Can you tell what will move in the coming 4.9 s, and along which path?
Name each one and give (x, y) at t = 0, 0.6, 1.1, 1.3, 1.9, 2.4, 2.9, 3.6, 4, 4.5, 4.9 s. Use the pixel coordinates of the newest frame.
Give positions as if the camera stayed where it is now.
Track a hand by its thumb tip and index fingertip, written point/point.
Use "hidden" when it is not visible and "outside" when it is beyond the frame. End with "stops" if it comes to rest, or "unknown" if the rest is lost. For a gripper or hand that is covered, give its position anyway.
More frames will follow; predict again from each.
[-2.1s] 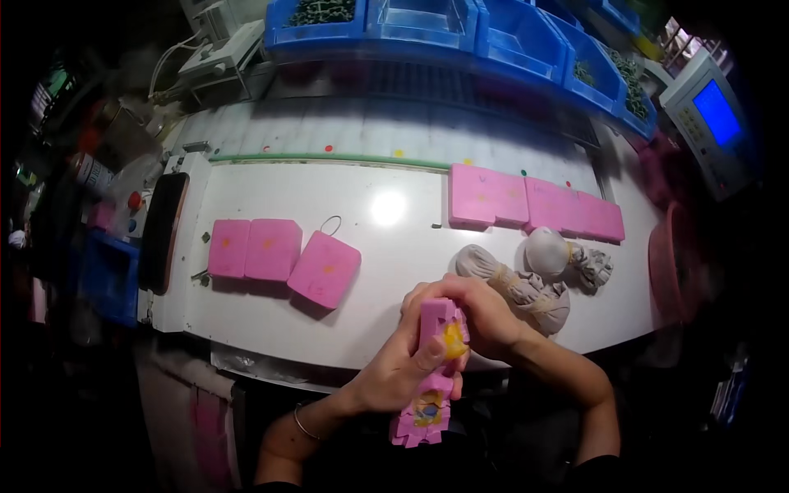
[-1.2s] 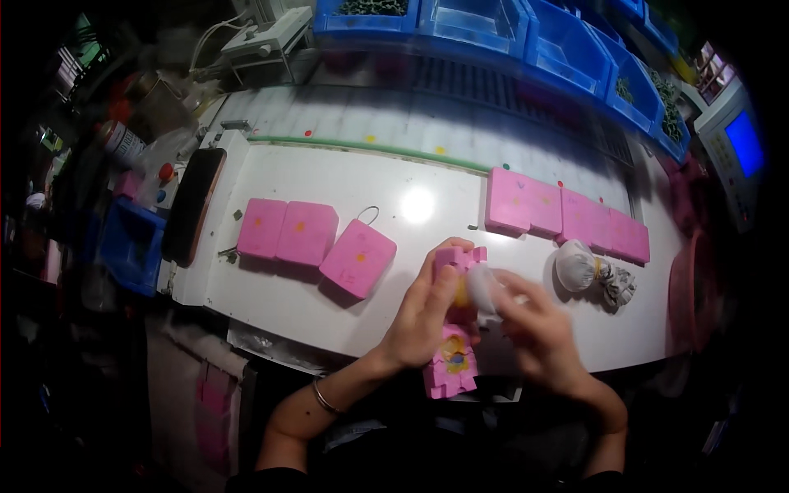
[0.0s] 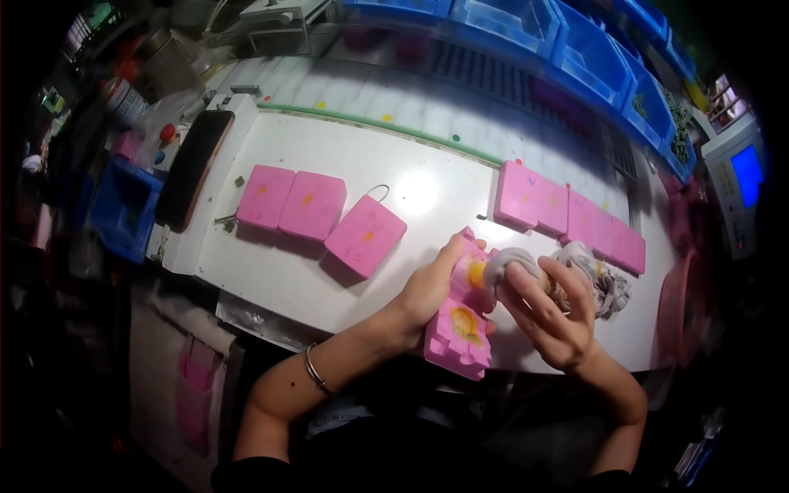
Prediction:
pink rubber mold: (464, 308) (475, 288) (480, 287) (486, 291) (456, 317) (455, 340) (456, 327) (458, 309) (459, 312) (466, 295) (494, 303)
gray cloth powder pouch: (528, 279) (539, 278) (547, 292) (547, 292) (547, 292) (547, 292) (501, 276) (489, 289) (477, 293) (526, 288) (544, 295)
left hand: (463, 228)/(490, 256) (473, 242)/(474, 235) (495, 321)/(463, 242) (478, 281)/(458, 222) (438, 235)/(483, 276) (462, 268)/(491, 272) (447, 239)/(480, 255) (446, 235)/(465, 236) (445, 233)/(468, 236) (464, 246)/(476, 251) (477, 323)/(494, 284)
right hand: (516, 307)/(501, 284) (532, 306)/(532, 272) (504, 311)/(495, 268) (496, 322)/(498, 293) (508, 297)/(520, 257) (509, 283)/(516, 235) (494, 310)/(488, 264) (484, 317)/(476, 293) (486, 318)/(473, 291) (528, 317)/(515, 277) (512, 312)/(556, 260)

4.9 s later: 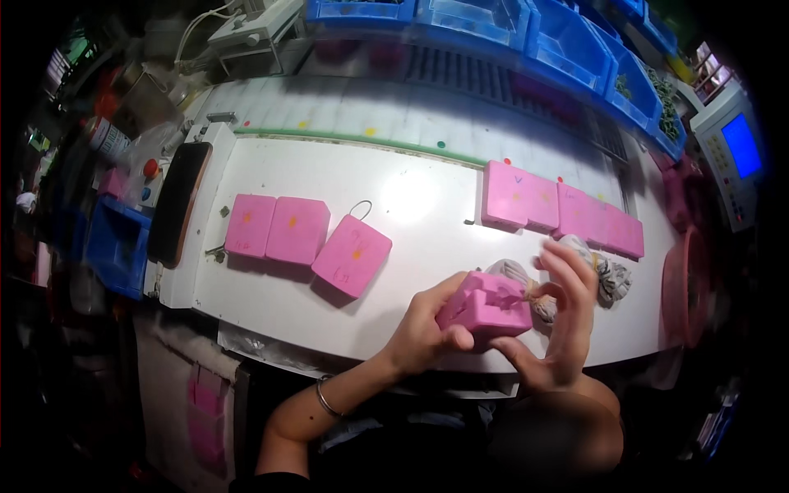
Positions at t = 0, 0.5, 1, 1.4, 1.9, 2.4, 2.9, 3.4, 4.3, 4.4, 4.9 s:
pink rubber mold: (486, 311) (450, 311) (401, 324) (419, 320) (494, 363) (476, 339) (471, 360) (357, 213) (251, 78) (253, 79) (245, 79)
black rubber band: (360, 210) (360, 210) (363, 210) (457, 266) (513, 292) (507, 328) (480, 344) hidden hidden hidden hidden
pink rubber mold: (353, 256) (353, 256) (353, 256) (353, 256) (353, 256) (353, 256) (353, 256) (353, 256) (353, 256) (353, 256) (369, 254)
left hand: (467, 336)/(487, 288) (485, 344)/(471, 257) (444, 357)/(441, 307) (470, 350)/(456, 272) (501, 391)/(509, 330) (478, 366)/(470, 310) (468, 380)/(451, 353) (360, 183)/(389, 217) (258, 87)/(246, 76) (264, 86)/(250, 79) (391, 289)/(407, 236)
right hand: (505, 318)/(545, 262) (476, 336)/(472, 280) (369, 199)/(378, 191) (469, 265)/(469, 258) (510, 286)/(518, 237) (493, 348)/(484, 296) (475, 352)/(470, 315) (478, 301)/(468, 262) (434, 305)/(425, 297) (433, 310)/(423, 296) (475, 264)/(473, 226)

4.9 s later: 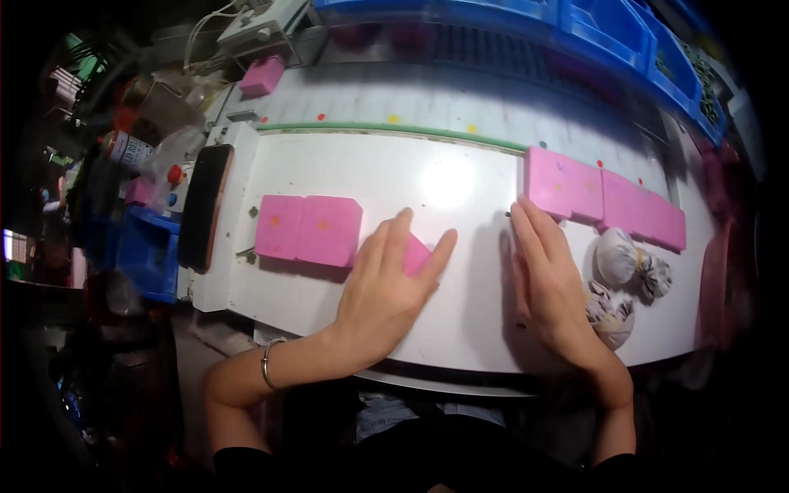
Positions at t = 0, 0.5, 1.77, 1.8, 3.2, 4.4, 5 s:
pink rubber mold: (407, 255) (428, 253) (494, 317) (495, 318) (490, 312) (467, 312) (467, 310)
yellow, pink and blue mold core: hidden hidden hidden hidden (489, 308) (469, 313) (471, 315)
left hand: (432, 286)/(448, 232) (440, 276)/(453, 220) (491, 346)/(504, 276) (489, 345)/(504, 275) (475, 342)/(475, 271) (452, 339)/(447, 266) (454, 338)/(454, 266)
right hand: (519, 260)/(517, 220) (502, 274)/(508, 233) (497, 350)/(513, 322) (489, 348)/(508, 316) (519, 331)/(516, 277) (488, 340)/(493, 285) (489, 340)/(486, 291)

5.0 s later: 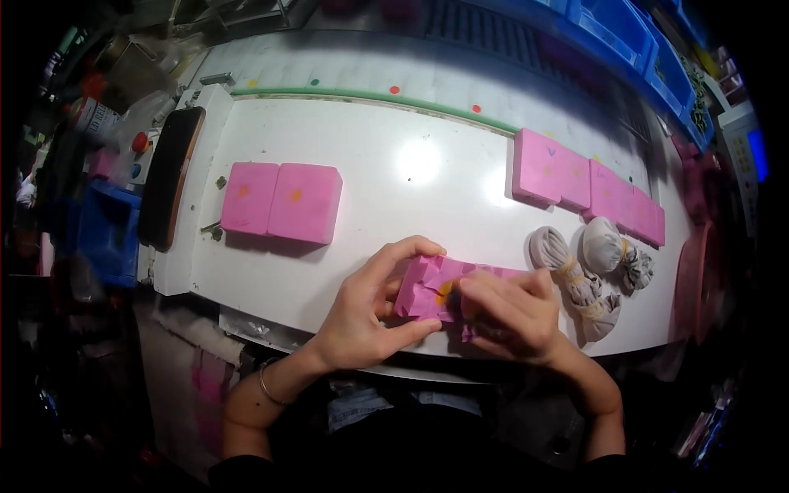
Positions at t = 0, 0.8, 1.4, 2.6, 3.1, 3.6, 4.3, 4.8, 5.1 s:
pink rubber mold: (450, 293) (475, 240) stops
green wax ring: (483, 302) (517, 308) (515, 339) (492, 347) (494, 365) (497, 383) (499, 390) (495, 381) (512, 356)
yellow, pink and blue mold core: (454, 298) (497, 326) (495, 336) (470, 347) (490, 377) (476, 394) (476, 395) (476, 395) (393, 318)
small yellow and pink mold insert: hidden (519, 290) (519, 326) (513, 278) stops
left hand: (436, 323)/(437, 246) (483, 355)/(512, 295) (489, 360)/(503, 317) (458, 360)/(472, 328) (474, 394)/(491, 376) (461, 407)/(476, 373) (463, 407)/(464, 374) (463, 402)/(463, 380) (410, 342)/(389, 312)
right hand: (471, 325)/(471, 273) (481, 349)/(519, 264) (529, 316)/(514, 324) (496, 348)/(484, 318) (505, 376)/(510, 344) (490, 386)/(493, 357) (504, 393)/(515, 362) (497, 389)/(498, 358) (513, 347)/(508, 343)

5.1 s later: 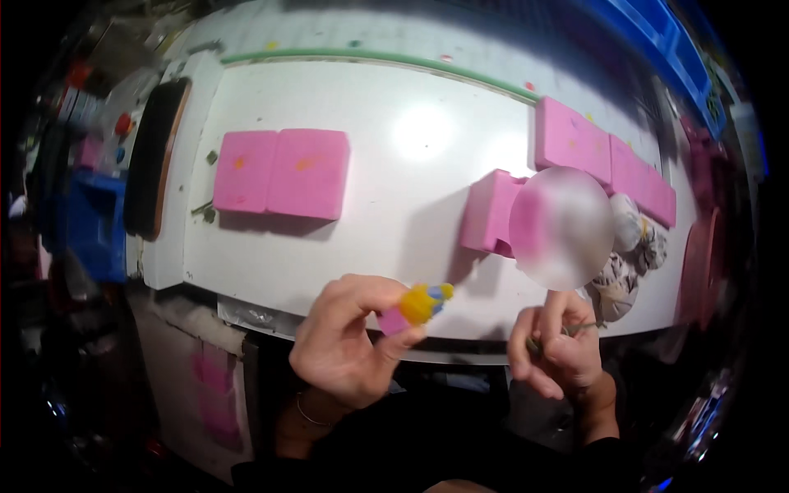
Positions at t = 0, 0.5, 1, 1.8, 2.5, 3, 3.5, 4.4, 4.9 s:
green wax ring: (540, 345) (541, 349) (525, 336) (512, 307) (547, 341) (551, 353) (550, 353) (529, 329) (559, 299)
yellow, pink and blue mold core: (414, 307) (485, 349) (457, 357) (444, 339) (455, 392) hidden hidden (453, 335) hidden
left hand: (433, 333)/(410, 301) (535, 371)/(544, 305) (521, 356)/(523, 315) (500, 326)/(510, 287) (517, 356)/(529, 332) (518, 370)/(540, 347) (520, 372)/(541, 352) (505, 317)/(496, 332) (494, 254)/(493, 157)
right hand: (542, 336)/(536, 330) (599, 368)/(541, 298) (544, 335)/(567, 319) (508, 359)/(508, 356) (529, 362)/(527, 346) (526, 368)/(531, 349) (523, 370)/(530, 350) (539, 350)/(537, 331) (566, 323)/(567, 308)

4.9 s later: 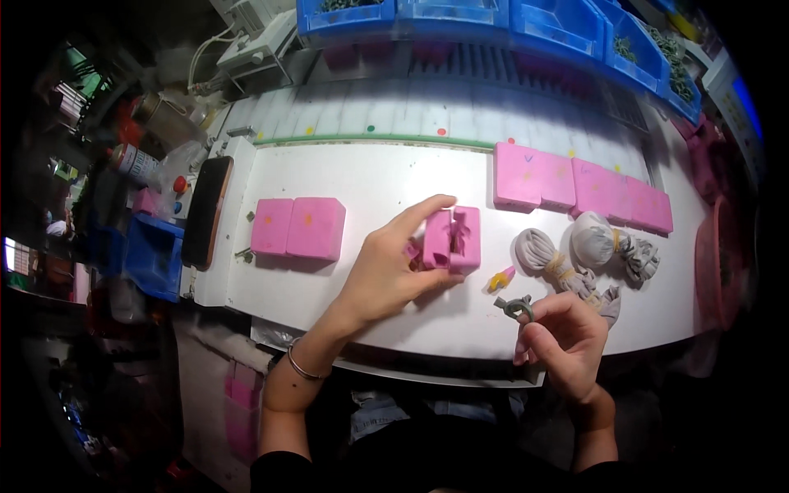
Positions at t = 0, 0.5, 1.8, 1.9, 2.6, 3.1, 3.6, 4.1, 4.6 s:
pink rubber mold: (450, 239) (443, 246) (468, 257) (468, 253) (470, 221) (450, 213) stops
green wax ring: (515, 308) (526, 305) outside outside hidden hidden hidden hidden hidden
yellow, pink and blue mold core: hidden hidden hidden hidden hidden (432, 312) (469, 311) (474, 319) (494, 309)
small yellow and pink mold insert: (501, 280) (501, 280) (501, 280) (501, 280) (501, 280) (497, 290) (497, 304) (497, 312) (507, 296)
left hand: (458, 276)/(451, 200) (409, 230)/(435, 233) (477, 290)/(445, 232) (479, 286)/(445, 229) (478, 243)/(454, 190) (423, 313)/(434, 280) (468, 327)/(463, 280) (477, 332)/(484, 299) (493, 312)/(505, 288)
right hand: (526, 330)/(524, 316) (536, 320)/(535, 311) outside outside (557, 258)/(553, 246) (502, 298)/(505, 278) (514, 317)/(509, 295) (519, 318)/(507, 305) (511, 309)/(510, 270)

